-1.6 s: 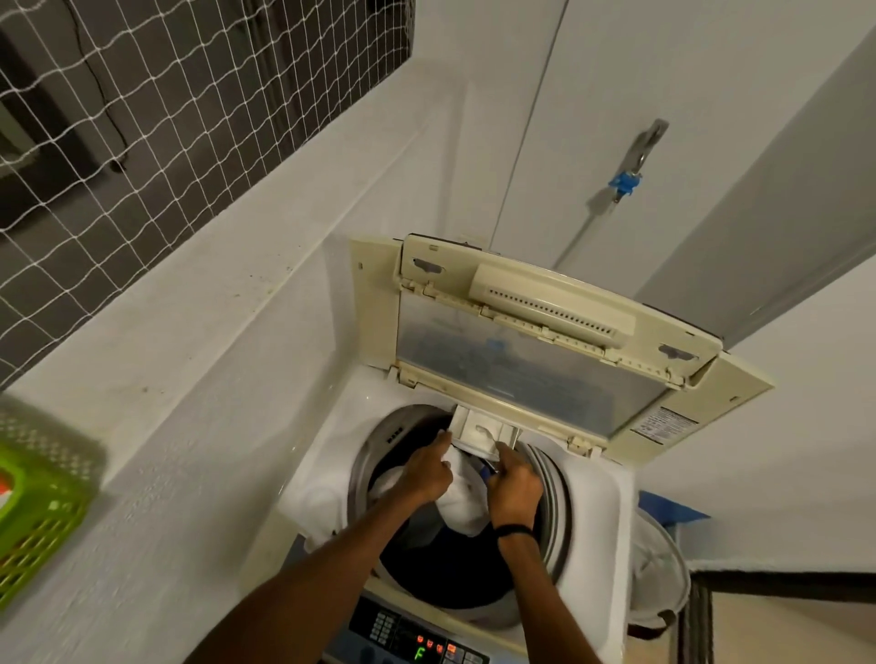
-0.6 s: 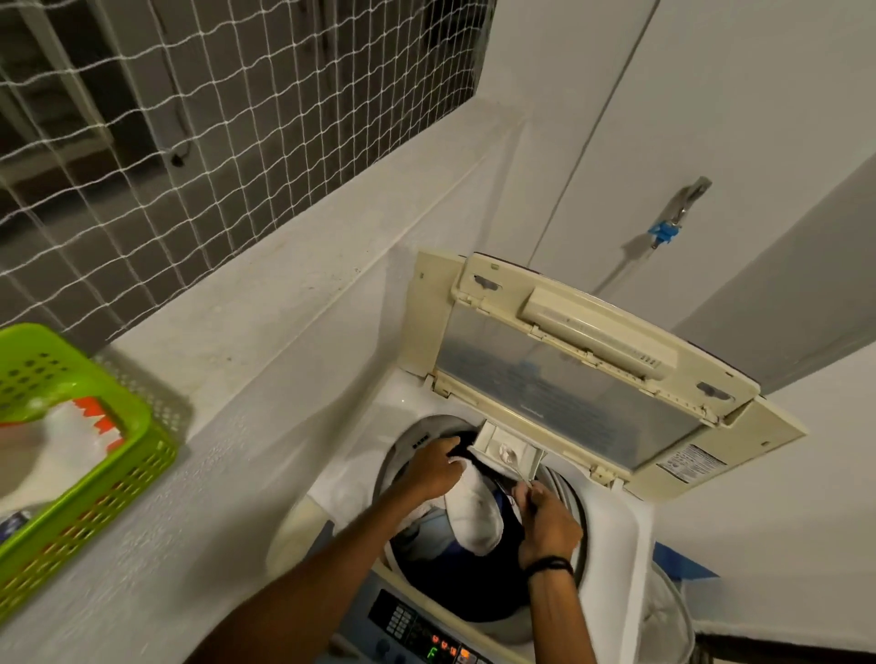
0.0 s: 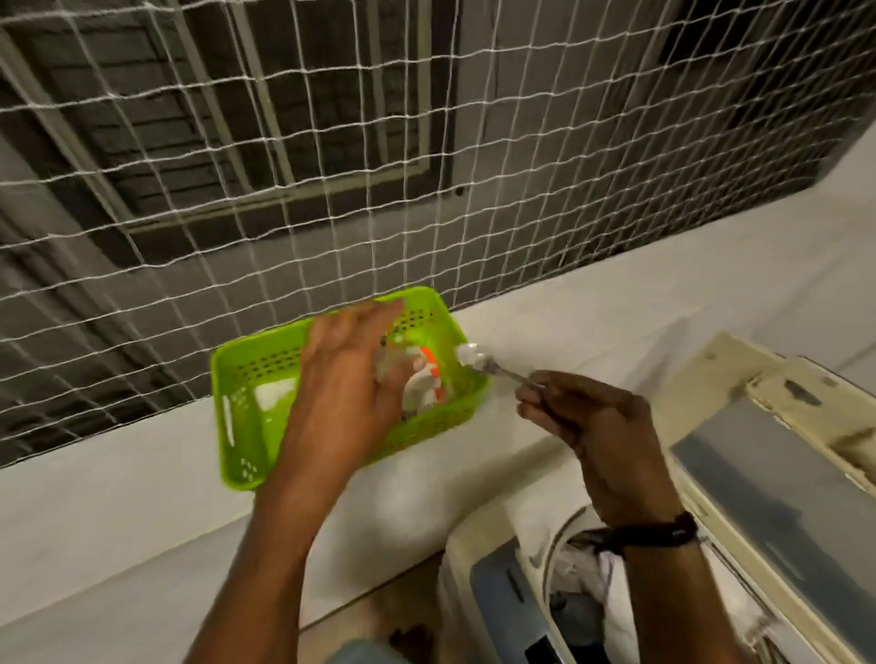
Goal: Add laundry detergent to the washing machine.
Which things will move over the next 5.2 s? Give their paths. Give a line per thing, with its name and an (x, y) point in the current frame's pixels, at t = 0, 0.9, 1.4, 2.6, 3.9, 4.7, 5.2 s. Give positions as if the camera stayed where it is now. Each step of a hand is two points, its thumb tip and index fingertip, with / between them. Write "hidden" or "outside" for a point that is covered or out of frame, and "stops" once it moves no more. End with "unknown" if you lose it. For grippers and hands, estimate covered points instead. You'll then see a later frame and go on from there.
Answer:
small metal spoon: (500, 370) (378, 388) (370, 391) (529, 410) (748, 616) (716, 525) (427, 381)
white, orange and blue detergent bag: (408, 382) (367, 395) (364, 393) (456, 384) (456, 384) (456, 384) (376, 393)
left hand: (417, 356)/(404, 305) (333, 339)/(342, 351) (337, 334)/(341, 335) (443, 343)/(447, 327) (665, 589)/(685, 554) (668, 474)/(658, 444) (362, 351)/(347, 337)
right hand: (550, 398)/(536, 383) (415, 368)/(401, 369) (425, 374)/(405, 361) (600, 439)/(574, 425) outside/(748, 629) (727, 555)/(721, 512) (476, 384)/(461, 373)

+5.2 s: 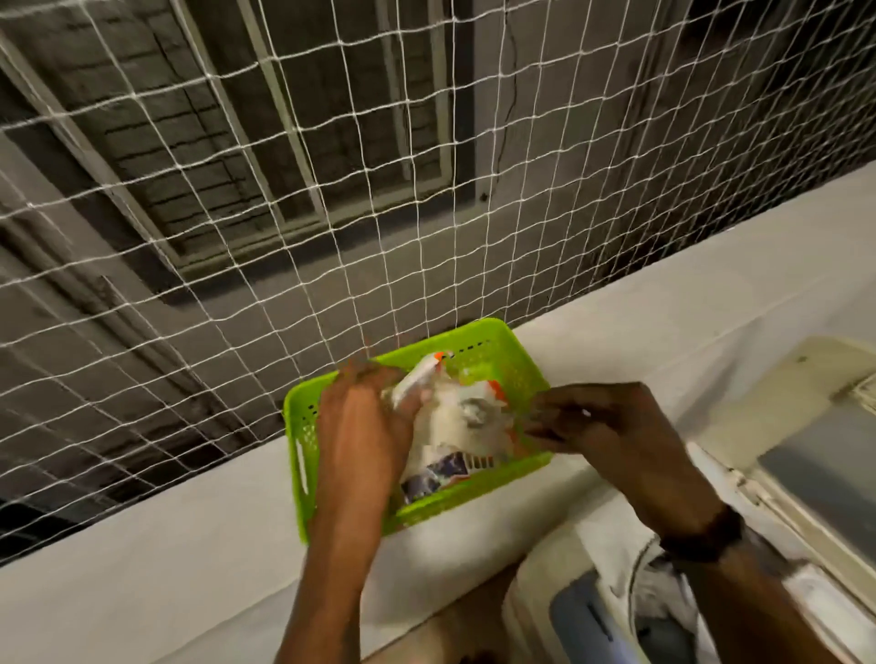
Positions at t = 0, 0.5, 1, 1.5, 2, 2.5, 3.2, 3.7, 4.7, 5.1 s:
small metal spoon: (495, 415) (430, 405) (438, 422) (448, 420) (496, 426) (683, 463) outside outside (543, 411) (492, 423)
white, orange and blue detergent bag: (445, 431) (440, 439) (445, 435) (448, 433) (458, 430) (485, 412) (485, 412) (485, 412) (451, 420) (446, 432)
left hand: (424, 386)/(406, 372) (403, 375)/(413, 376) (409, 374)/(416, 366) (410, 368)/(408, 360) (445, 384)/(427, 354) (556, 417)/(537, 374) (783, 618)/(794, 582) (785, 625)/(802, 576) (439, 402)/(412, 381) (407, 398)/(400, 388)
right hand: (550, 414)/(532, 404) (460, 401)/(454, 399) (473, 396)/(470, 412) (485, 408)/(488, 408) (565, 432)/(541, 426) (778, 516)/(747, 496) outside outside (595, 413)/(573, 415) (514, 381)/(522, 386)

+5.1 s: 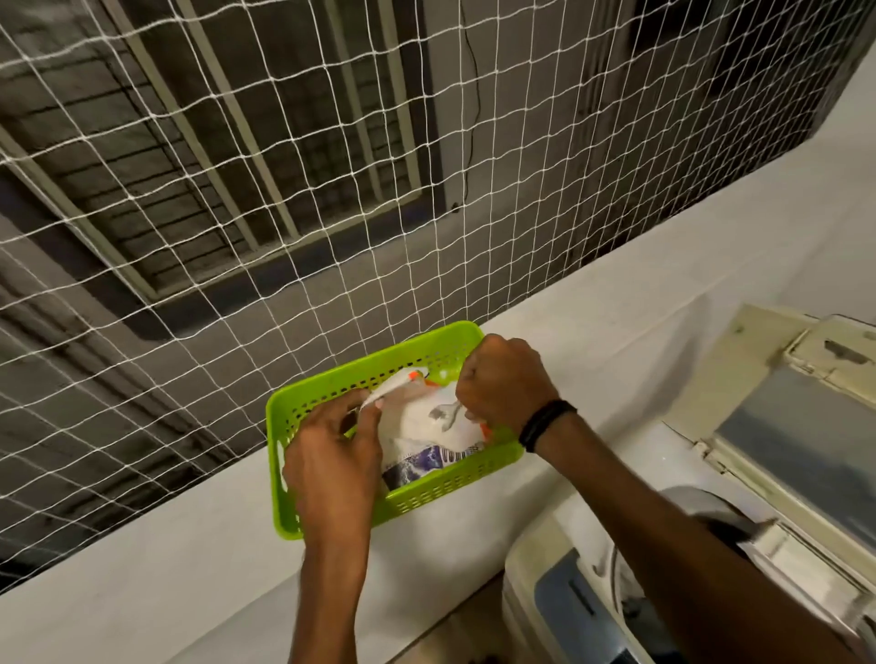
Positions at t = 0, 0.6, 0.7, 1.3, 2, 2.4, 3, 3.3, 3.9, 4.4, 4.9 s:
small metal spoon: (452, 413) (433, 424) (435, 422) (501, 424) (868, 606) (863, 607) (839, 585) (833, 581) (552, 416) (440, 405) (406, 415)
white, orange and blue detergent bag: (422, 433) (423, 433) (424, 434) (426, 425) (410, 421) (410, 421) (410, 421) (410, 421) (410, 421) (412, 420) (404, 420)
left hand: (370, 397)/(364, 389) (374, 397)/(366, 385) (376, 397)/(366, 384) (405, 395)/(376, 373) (741, 525)/(723, 501) (764, 573)/(757, 537) (761, 571)/(760, 534) (765, 547)/(756, 508) (476, 406)/(474, 365) (350, 392)/(355, 402) (356, 387)/(364, 391)
right hand: (467, 372)/(478, 377) (449, 409)/(456, 403) (458, 408)/(459, 411) (566, 423)/(546, 421) outside outside (849, 640)/(843, 604) (851, 627)/(843, 605) (613, 453)/(595, 435) (451, 395)/(464, 400) (446, 401)/(429, 394)

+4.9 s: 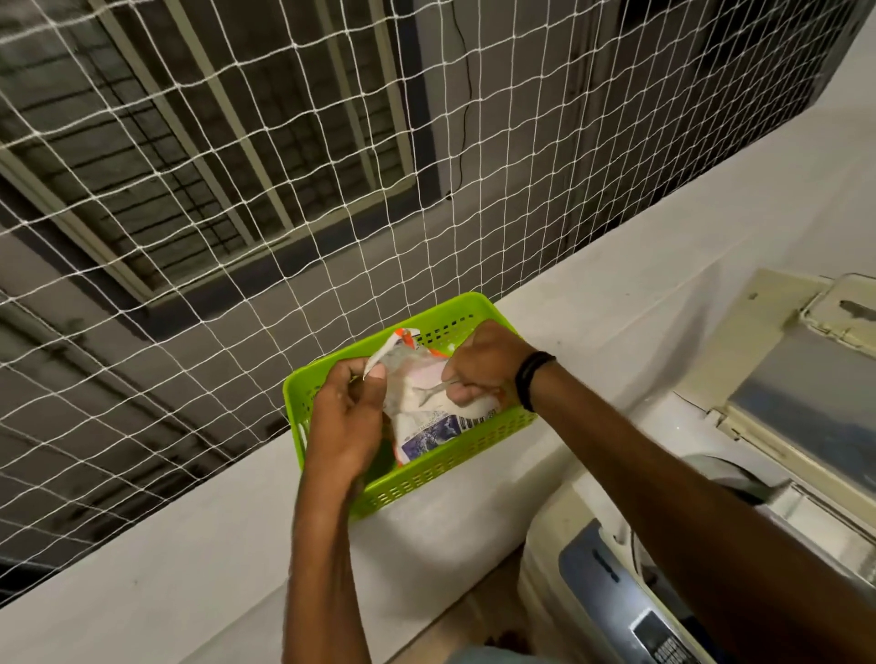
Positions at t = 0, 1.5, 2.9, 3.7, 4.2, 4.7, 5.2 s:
small metal spoon: (433, 390) (635, 387) (857, 534) (868, 547) (846, 519) (562, 369) (454, 401)
white, orange and blue detergent bag: (424, 400) (443, 391) stops
left hand: (383, 364)/(390, 368) (542, 348)/(521, 334) (779, 514)/(784, 514) (776, 512)/(790, 514) (762, 481)/(773, 477) (440, 376)/(446, 359) (373, 406)/(377, 391)
right hand: (471, 375)/(455, 369) (706, 422)/(680, 409) (874, 595)/(867, 554) outside (854, 548)/(854, 546) (605, 375)/(592, 371) (469, 351)/(474, 339)

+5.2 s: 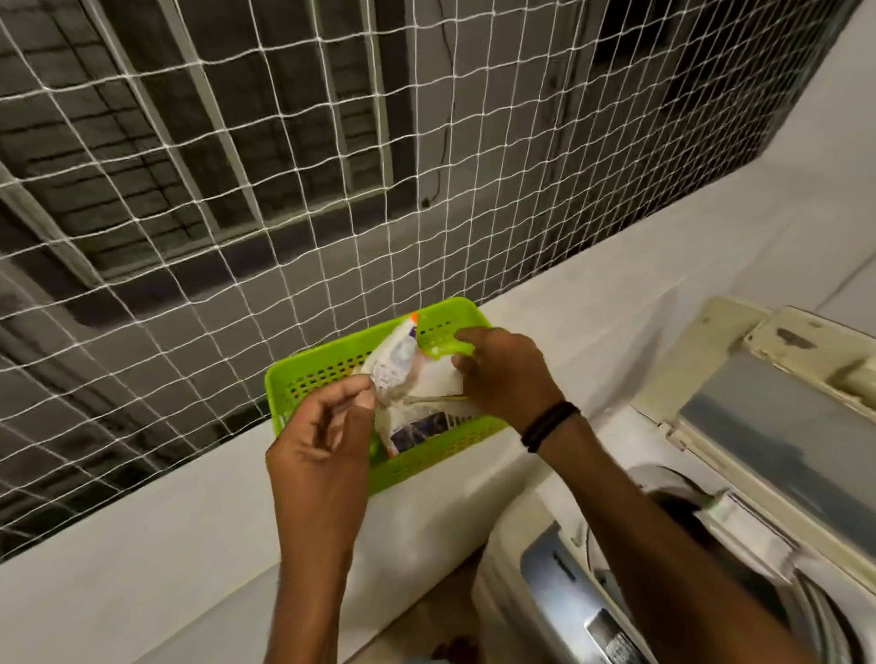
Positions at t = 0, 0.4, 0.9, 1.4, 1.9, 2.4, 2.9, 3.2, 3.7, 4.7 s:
small metal spoon: (438, 398) (491, 398) hidden hidden hidden hidden hidden hidden hidden hidden
left hand: (362, 398)/(367, 383) (552, 454)/(563, 439) (701, 559)/(706, 558) (723, 527)/(715, 534) (718, 528)/(712, 531) (724, 512)/(716, 516) (726, 510)/(717, 514) (723, 512)/(719, 519) (726, 514)/(725, 518) unknown
right hand: (454, 351)/(457, 340) (677, 438)/(659, 434) (790, 624)/(788, 618) (757, 557)/(751, 576) (753, 553)/(765, 560) (766, 545)/(763, 542) (777, 544)/(765, 540) (763, 545)/(759, 545) (761, 539)/(759, 539) (766, 545)/(780, 537)

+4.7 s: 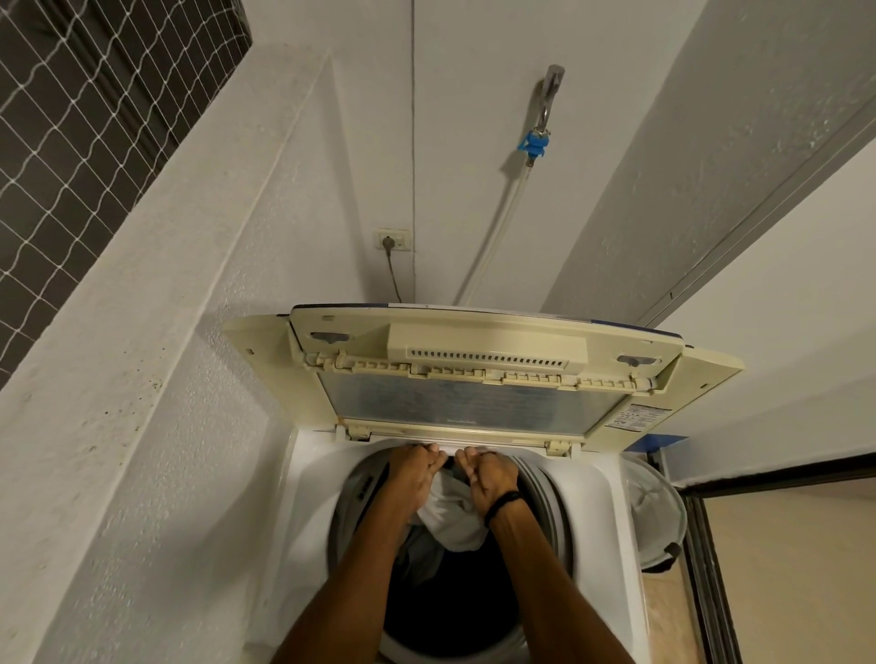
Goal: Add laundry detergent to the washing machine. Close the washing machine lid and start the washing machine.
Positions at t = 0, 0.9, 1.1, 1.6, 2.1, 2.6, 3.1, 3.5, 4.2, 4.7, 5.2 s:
folding washing machine lid with window: (479, 383) (479, 383) (479, 383) (475, 422) (463, 542) (456, 531) (453, 539) stops
right hand: (468, 467)/(474, 448) (553, 418)/(546, 409) (563, 323)/(561, 310) (518, 462)/(553, 443) outside outside outside outside outside outside outside

